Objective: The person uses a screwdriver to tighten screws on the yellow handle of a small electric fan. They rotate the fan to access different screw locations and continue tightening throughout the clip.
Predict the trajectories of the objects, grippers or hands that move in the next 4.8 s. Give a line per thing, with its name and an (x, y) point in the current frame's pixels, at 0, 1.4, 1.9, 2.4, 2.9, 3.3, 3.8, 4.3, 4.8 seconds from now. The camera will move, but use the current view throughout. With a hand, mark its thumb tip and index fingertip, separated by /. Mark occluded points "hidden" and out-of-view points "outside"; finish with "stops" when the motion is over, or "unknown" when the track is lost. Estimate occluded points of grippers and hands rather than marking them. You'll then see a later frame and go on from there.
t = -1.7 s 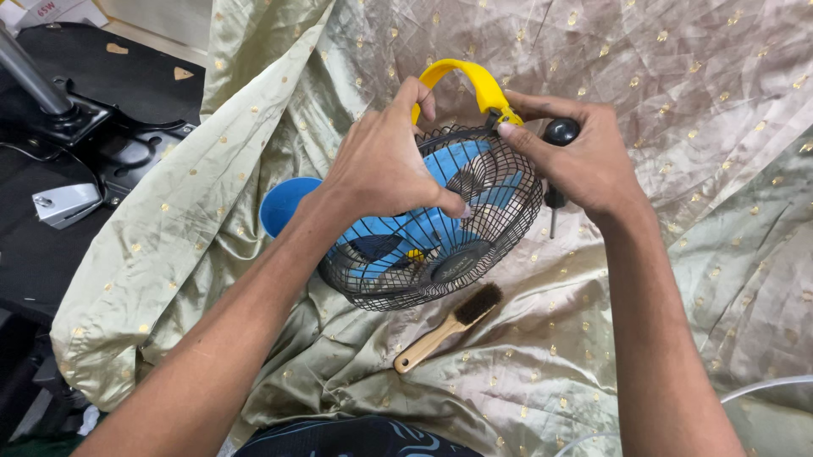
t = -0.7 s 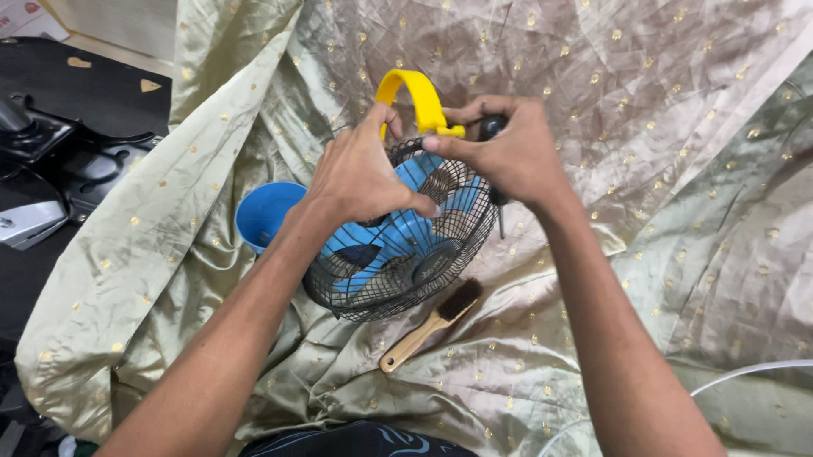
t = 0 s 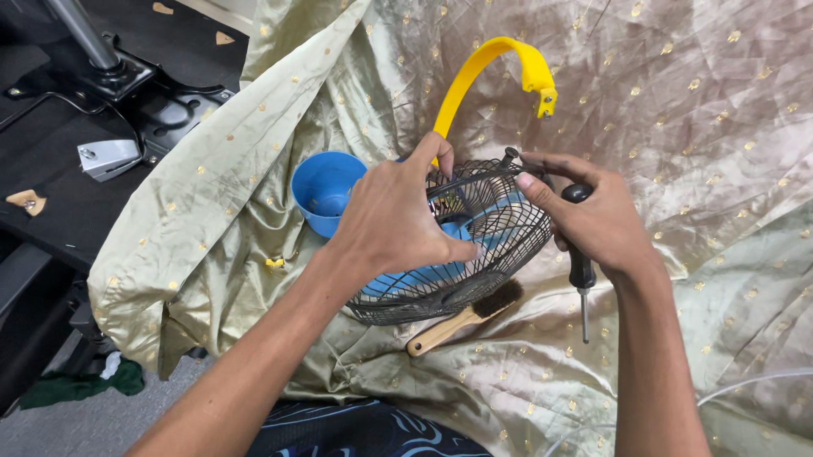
small fan with blue blades and black cage: (451, 244) (456, 235) (457, 213) (459, 208) (467, 186) stops
curved yellow fan handle: (489, 48) (489, 48) (489, 48) (489, 48) (489, 48) (489, 48) (514, 35) (509, 28) (521, 37)
black-handled screwdriver: (581, 263) (586, 315) (585, 304) (590, 302) (601, 271) (638, 236) (612, 168) (597, 173) (604, 109)
left hand: (470, 248)/(441, 168) (425, 235)/(412, 168) (448, 192)/(443, 142) (452, 187)/(446, 139) (448, 166)/(439, 113) (444, 170)/(435, 122) (451, 164)/(435, 113) (454, 153)/(438, 110) (458, 159)/(443, 111)
right hand: (521, 182)/(522, 164) (578, 236)/(564, 230) (587, 223)/(569, 242) (607, 209)/(572, 240) (609, 166)/(576, 207) (610, 124)/(615, 129) (544, 89)/(563, 67) (548, 62)/(573, 54) (557, 83)/(575, 55)

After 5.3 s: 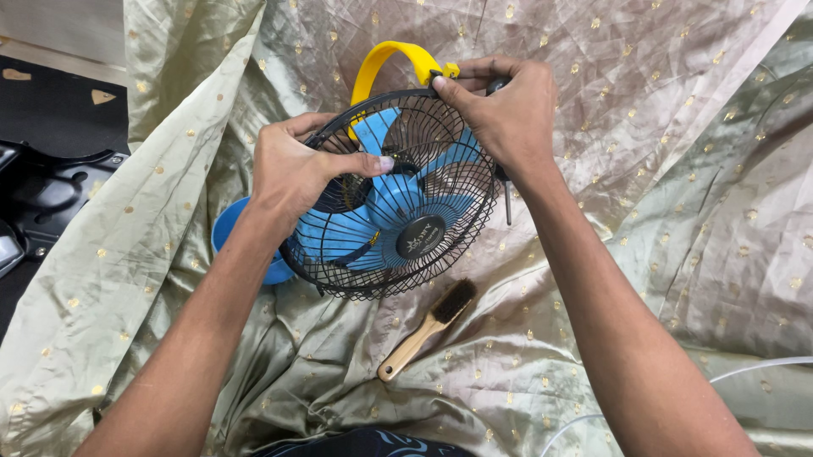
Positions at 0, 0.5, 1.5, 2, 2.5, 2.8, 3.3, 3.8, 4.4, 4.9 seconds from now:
small fan with blue blades and black cage: (391, 194) (384, 194) (393, 203) (400, 229) (401, 232) (403, 239) (405, 235) (413, 227) (405, 210) (396, 225)
curved yellow fan handle: (391, 47) (385, 47) (392, 59) (383, 81) (402, 88) (418, 81) (413, 77) (436, 69) (436, 47) (420, 58)
black-handled screwdriver: (502, 163) (488, 95) (506, 165) (504, 180) (496, 155) (493, 159) (514, 213) (517, 225) (516, 182) (510, 210)
left hand: (382, 169)/(356, 130) (372, 166)/(346, 127) (375, 181)/(347, 135) (383, 225)/(355, 172) (375, 146)/(368, 108) (449, 216)/(461, 119) (459, 203)/(434, 87) (434, 227)/(403, 154) (441, 190)/(394, 125) (416, 215)/(378, 152)
right hand: (442, 85)/(460, 71) (440, 81)/(454, 72) (430, 95)/(460, 92) (435, 137)/(458, 138) (439, 150)/(464, 148) (444, 148)/(470, 152) (454, 141)/(464, 137) (464, 147)/(476, 137) (460, 109)/(478, 96) (462, 118)/(460, 124)

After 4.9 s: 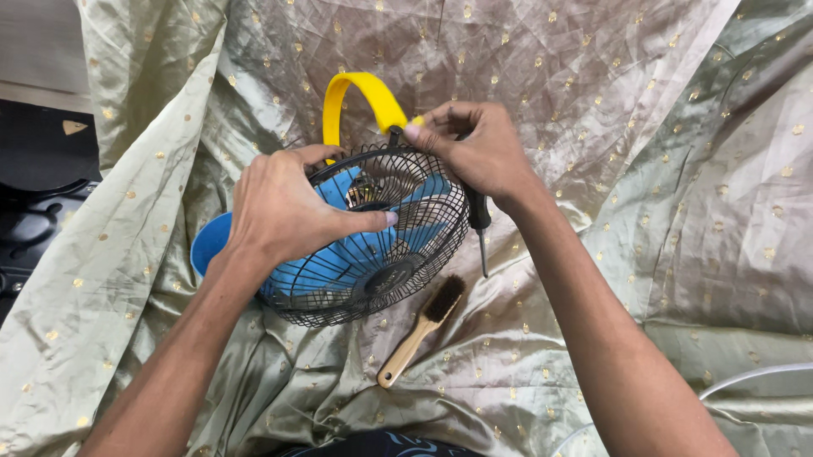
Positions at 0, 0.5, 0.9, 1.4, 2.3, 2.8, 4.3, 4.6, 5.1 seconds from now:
small fan with blue blades and black cage: (366, 236) (354, 264) (355, 254) (359, 257) (364, 269) (372, 268) (379, 228) (373, 183) (364, 137)
curved yellow fan handle: (351, 79) (354, 66) (352, 68) (369, 71) (351, 85) (349, 87) (333, 42) stops
black-handled screwdriver: (478, 208) (479, 195) (464, 206) (501, 189) (471, 215) (486, 211) (531, 254) (521, 206) (509, 164)
left hand: (383, 225)/(338, 164) (374, 249)/(332, 194) (379, 234)/(331, 182) (380, 213)/(336, 177) (385, 238)/(339, 192) (388, 253)/(344, 193) (390, 193)/(364, 152) (376, 141)/(355, 104) (359, 93)/(337, 48)
right hand: (419, 122)/(419, 127) (404, 114)/(424, 98) (413, 98)/(409, 125) (420, 119)/(436, 103) (409, 125)/(416, 113) (426, 122)/(430, 112) (466, 240)/(466, 190) (458, 186)/(458, 132) (444, 141)/(444, 86)

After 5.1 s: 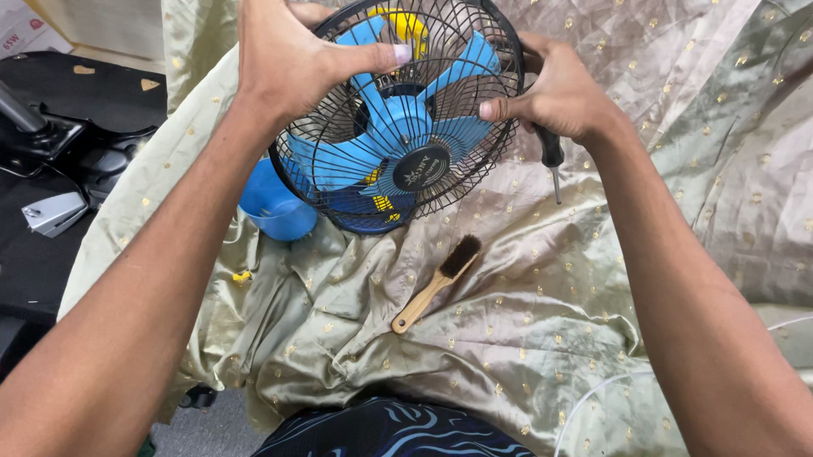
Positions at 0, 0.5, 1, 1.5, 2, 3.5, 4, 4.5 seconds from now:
small fan with blue blades and black cage: (398, 108) (391, 105) (384, 119) (376, 190) (355, 203) (341, 209) stops
black-handled screwdriver: (550, 147) (542, 133) (530, 147) (510, 211) (503, 155) (480, 238) (465, 242) (471, 236)
left hand: (397, 56)/(378, 6) (375, 56)/(316, 4) (367, 72)/(317, 30) (366, 149)/(326, 112) (335, 138)/(294, 126) (283, 172)/(259, 163) (285, 179)/(257, 168) (390, 129)/(394, 141)
right hand: (481, 118)/(488, 58) (470, 112)/(470, 43) (459, 128)/(461, 67) (444, 194)/(451, 132) (474, 31)/(472, 42) (484, 252)/(484, 270) (466, 254)/(466, 257) (469, 249)/(478, 246)

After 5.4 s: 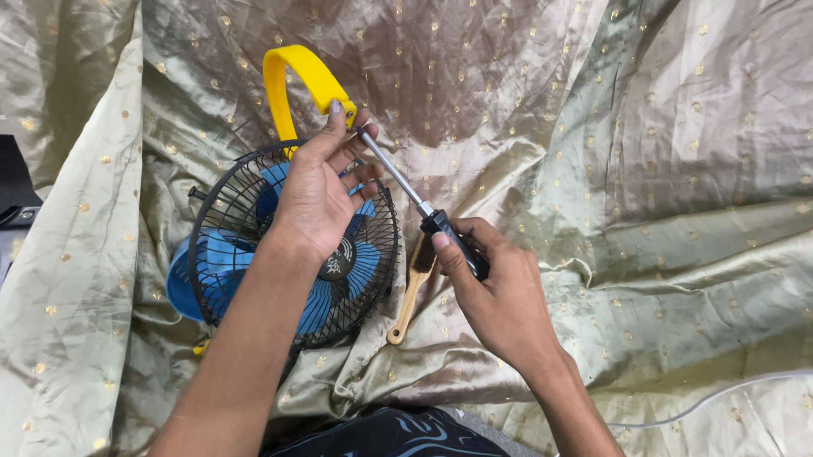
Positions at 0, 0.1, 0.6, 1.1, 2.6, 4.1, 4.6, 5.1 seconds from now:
curved yellow fan handle: (286, 55) (289, 47) (273, 28) (269, 20) (272, 25) (259, 14) (261, 4) (258, 7)
black-handled screwdriver: (434, 222) (435, 214) (420, 200) (424, 194) (437, 197) (432, 194) (422, 182) (420, 187)
left hand: (333, 108)/(365, 120) (328, 103)/(359, 109) (325, 95)/(350, 93) (327, 97)/(349, 100) (338, 109)/(343, 116) (324, 95)/(350, 94) (325, 54)/(348, 92) (332, 74)/(348, 97)
right hand: (437, 236)/(448, 233) (438, 230)/(450, 228) (425, 213)/(436, 212) (428, 207)/(438, 204) (438, 217)/(453, 218) (486, 203)/(441, 219) (461, 189)/(422, 191) (442, 182)/(430, 238)

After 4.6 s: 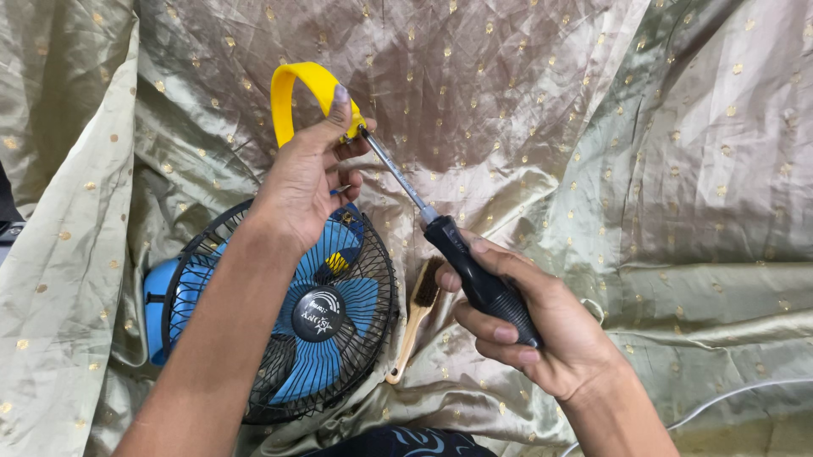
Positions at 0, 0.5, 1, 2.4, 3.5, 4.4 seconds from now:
black-handled screwdriver: (443, 235) (442, 242) (453, 237) (458, 242) (458, 259) (457, 257)
left hand: (349, 97)/(369, 131) (354, 116)/(368, 137) (354, 126)/(368, 143) (362, 129)/(378, 142) (353, 149)/(372, 162) (377, 152)/(375, 164)
right hand: (485, 247)/(442, 243) (465, 239)/(450, 297) (454, 270)/(468, 224) (474, 270)/(473, 271) (483, 274)/(457, 292) (456, 287)/(462, 240)

